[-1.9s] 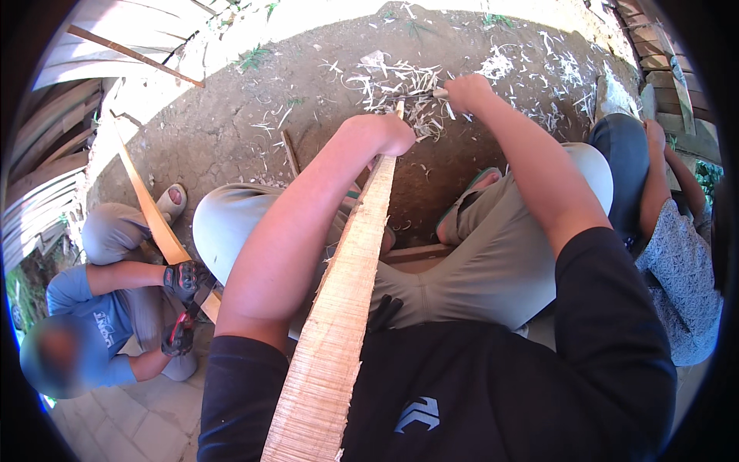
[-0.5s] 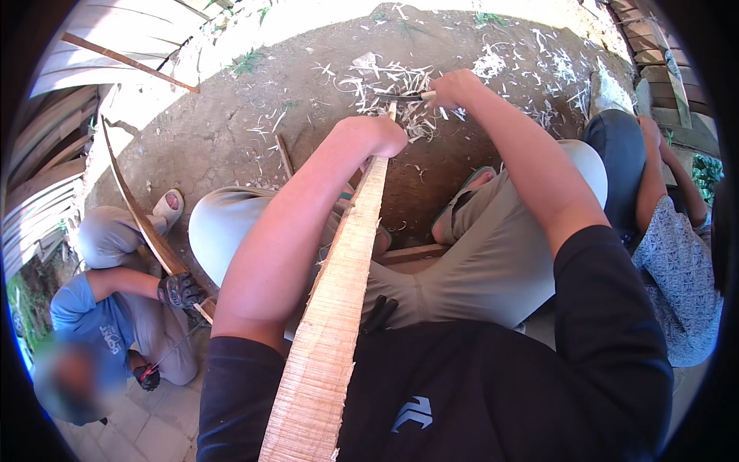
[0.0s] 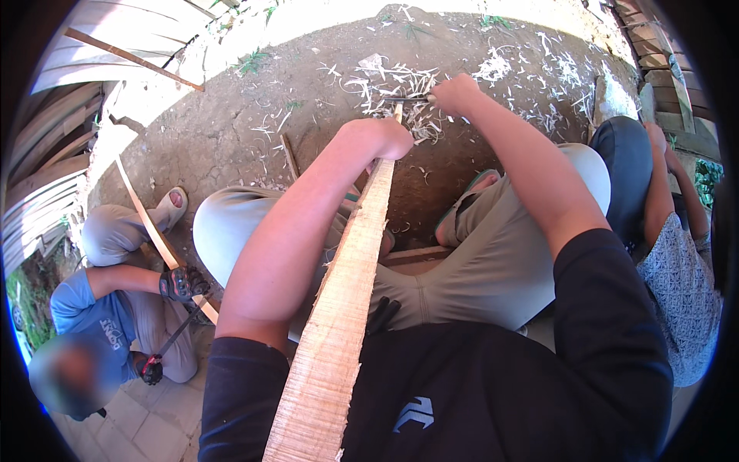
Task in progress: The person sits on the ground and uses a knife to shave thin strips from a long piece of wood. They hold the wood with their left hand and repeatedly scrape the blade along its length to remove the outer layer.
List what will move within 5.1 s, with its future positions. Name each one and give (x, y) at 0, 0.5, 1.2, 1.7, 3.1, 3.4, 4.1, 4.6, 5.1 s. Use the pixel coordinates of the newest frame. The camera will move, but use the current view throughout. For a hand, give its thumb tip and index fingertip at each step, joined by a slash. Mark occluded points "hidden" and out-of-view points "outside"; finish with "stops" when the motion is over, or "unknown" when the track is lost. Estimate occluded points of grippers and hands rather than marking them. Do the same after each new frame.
knife with a pale handle: (417, 99) (418, 95) (403, 86) (415, 98) (390, 72) (419, 92) (404, 91) (419, 103) (405, 94)
right hand: (428, 97)/(434, 91) (433, 93)/(434, 85) (426, 94)/(427, 87) (435, 94)/(431, 87) (427, 82)/(420, 75) (440, 92)/(433, 85) (431, 93)/(424, 87) (442, 100)/(436, 97) (430, 89)/(427, 87)

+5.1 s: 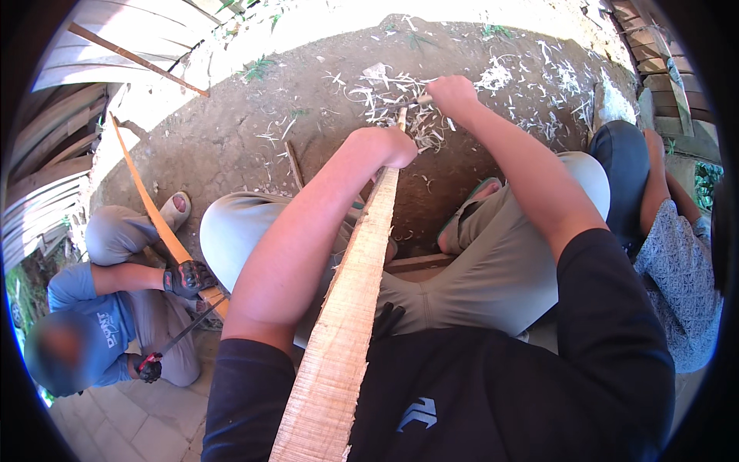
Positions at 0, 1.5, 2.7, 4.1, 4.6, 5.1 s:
right hand: (436, 96)/(433, 95) (447, 99)/(444, 98) (440, 104)/(442, 100) (445, 110)/(447, 107) (435, 102)/(438, 101) (446, 107)/(443, 108)

